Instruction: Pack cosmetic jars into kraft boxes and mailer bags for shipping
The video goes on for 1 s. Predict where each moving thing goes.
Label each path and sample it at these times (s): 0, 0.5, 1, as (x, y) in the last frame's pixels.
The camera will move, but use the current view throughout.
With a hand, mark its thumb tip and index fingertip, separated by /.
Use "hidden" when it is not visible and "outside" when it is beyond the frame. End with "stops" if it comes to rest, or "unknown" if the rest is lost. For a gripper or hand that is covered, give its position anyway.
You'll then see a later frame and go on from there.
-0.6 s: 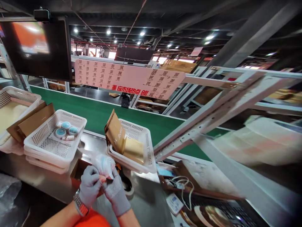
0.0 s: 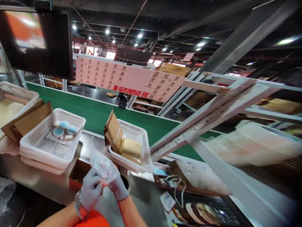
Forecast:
bubble wrap pouch: (104, 168) (89, 170) hidden
left hand: (104, 180)/(103, 190) (85, 167)/(87, 170) unknown

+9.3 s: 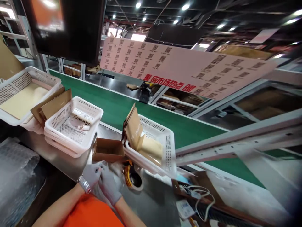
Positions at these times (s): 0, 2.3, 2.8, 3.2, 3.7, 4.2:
bubble wrap pouch: (100, 177) (101, 162) hidden hidden hidden hidden
small open kraft box: (109, 150) (109, 150) (109, 150) (109, 150) (114, 172) (112, 170)
flat printed product packet: (80, 120) (112, 117) (101, 162) (101, 167) (114, 175) hidden
left hand: (100, 168)/(101, 173) (92, 163)/(95, 166) (92, 167)/(93, 170) (96, 169)/(96, 167) (106, 175)/(105, 173) (106, 163)/(105, 163)
right hand: (98, 173)/(95, 172) (110, 133)/(110, 129) unknown

